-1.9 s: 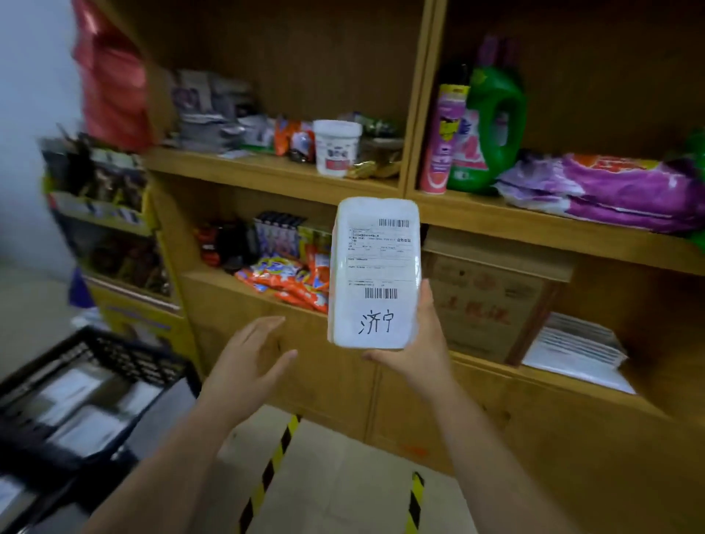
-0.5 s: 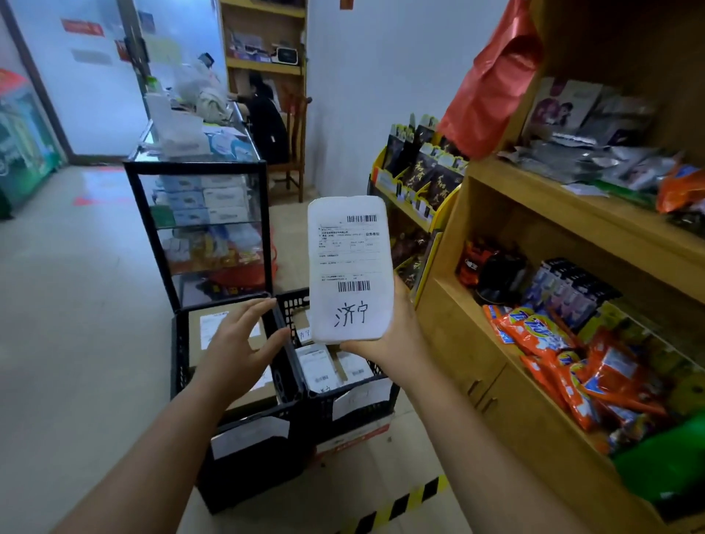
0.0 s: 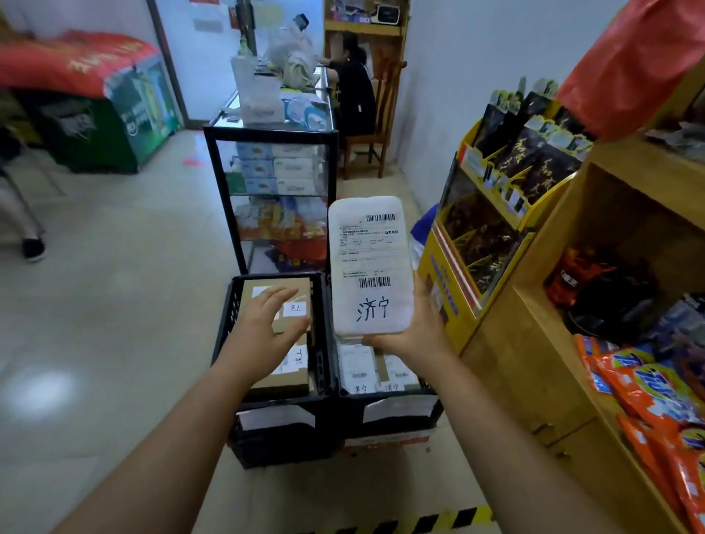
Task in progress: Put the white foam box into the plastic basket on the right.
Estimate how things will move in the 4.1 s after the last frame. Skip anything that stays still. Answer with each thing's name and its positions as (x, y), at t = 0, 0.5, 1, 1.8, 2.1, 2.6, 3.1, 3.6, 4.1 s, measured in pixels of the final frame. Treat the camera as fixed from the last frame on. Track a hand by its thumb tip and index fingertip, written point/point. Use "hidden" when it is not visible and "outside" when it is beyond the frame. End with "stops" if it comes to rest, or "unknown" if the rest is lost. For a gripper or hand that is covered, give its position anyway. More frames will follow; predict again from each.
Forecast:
white foam box: (371, 265) (421, 288) (422, 300) (424, 302) (408, 323) (401, 339) (401, 347) stops
left hand: (307, 316)/(296, 287) (362, 334)/(349, 311) (365, 337)/(353, 316) (405, 326)/(390, 313) (387, 336)/(373, 327) (379, 344)/(369, 335) (378, 351)/(370, 342) (376, 352)/(366, 342) (373, 348)/(363, 339)
right hand: (361, 340)/(392, 276) (418, 343)/(442, 291) (419, 350)/(444, 303) (429, 337)/(447, 297) (414, 352)/(428, 316) (405, 366)/(418, 334) (405, 379)/(415, 343) (400, 378)/(413, 342) (396, 352)/(405, 334)

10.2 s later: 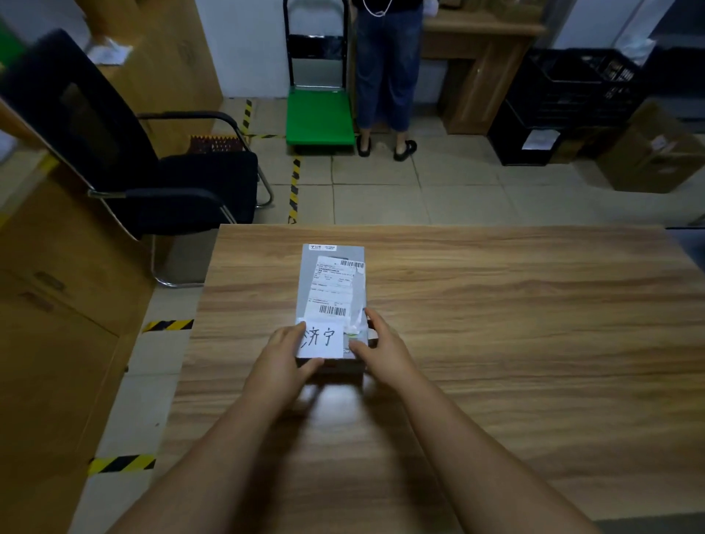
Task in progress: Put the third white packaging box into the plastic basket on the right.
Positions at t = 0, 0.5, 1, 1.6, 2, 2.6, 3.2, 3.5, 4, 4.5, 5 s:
grey-white packaging box: (333, 301) (331, 301) (326, 299) (325, 301) (322, 276) (274, 50) (219, 24) (270, 6) hidden hidden hidden
left hand: (320, 358)/(301, 322) (302, 376)/(287, 323) (264, 370)/(251, 334) (299, 367)/(286, 321) (303, 344)/(294, 298) (245, 224)/(195, 116) (186, 263)/(101, 116) (238, 269)/(136, 103) unknown
right hand: (347, 345)/(361, 309) (326, 365)/(370, 311) (285, 351)/(367, 309) (326, 370)/(357, 322) (337, 349)/(347, 302) (296, 222)/(364, 87) (258, 267)/(361, 86) (322, 262)/(426, 69) outside unknown

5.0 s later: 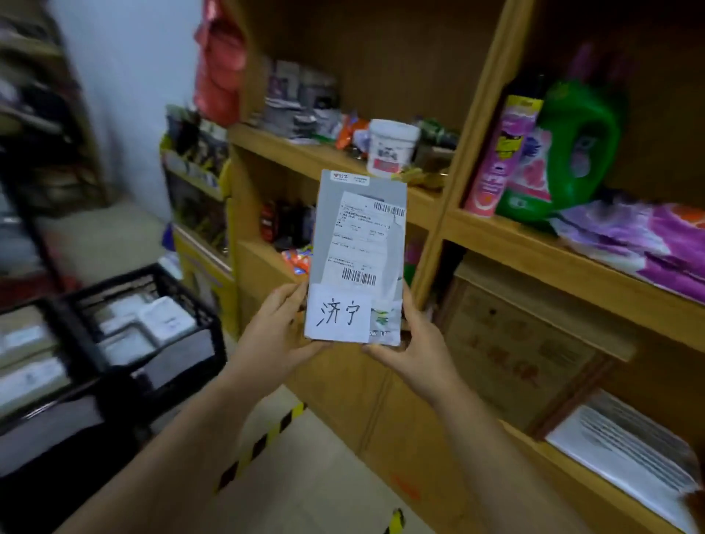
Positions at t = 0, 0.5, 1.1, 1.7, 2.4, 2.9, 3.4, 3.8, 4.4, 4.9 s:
grey-white packaging box: (357, 258) (178, 246) (15, 270) outside (139, 216) (158, 218) (112, 230) (116, 255) (114, 292) (113, 311)
left hand: (333, 337)/(315, 275) (184, 349)/(134, 289) (40, 386)/outside outside (144, 271)/(109, 239) (159, 259)/(132, 228) (118, 263)/(88, 243) (123, 279)/(92, 271) (116, 316)/(91, 310) (113, 336)/(91, 329)
right hand: (361, 341)/(400, 272) (217, 329)/(224, 250) (94, 353)/(89, 263) outside (173, 264)/(175, 216) (186, 257)/(188, 223) (139, 255)/(142, 230) (143, 273)/(142, 254) (135, 305)/(139, 290) (132, 324)/(139, 310)

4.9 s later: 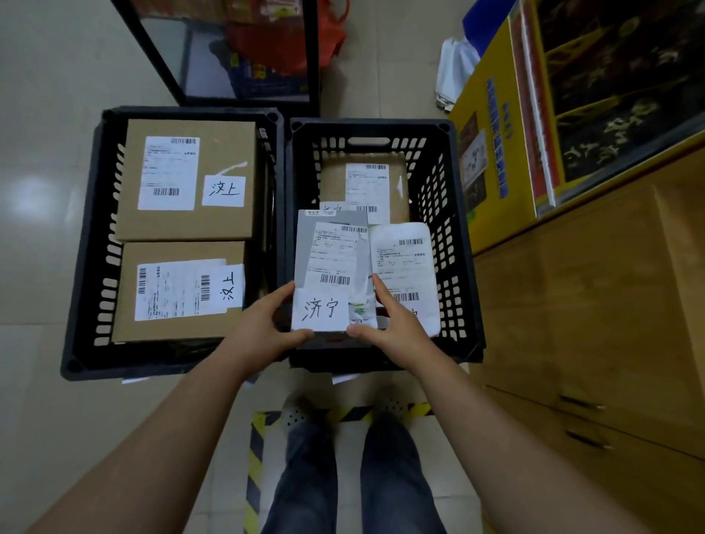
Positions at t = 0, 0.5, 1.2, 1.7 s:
left hand: (311, 332)/(292, 277) (309, 338)/(291, 288) (309, 343)/(300, 309) (325, 338)/(311, 297)
right hand: (347, 330)/(373, 275) (343, 333)/(368, 280) (351, 335)/(364, 287) (344, 335)/(356, 293)

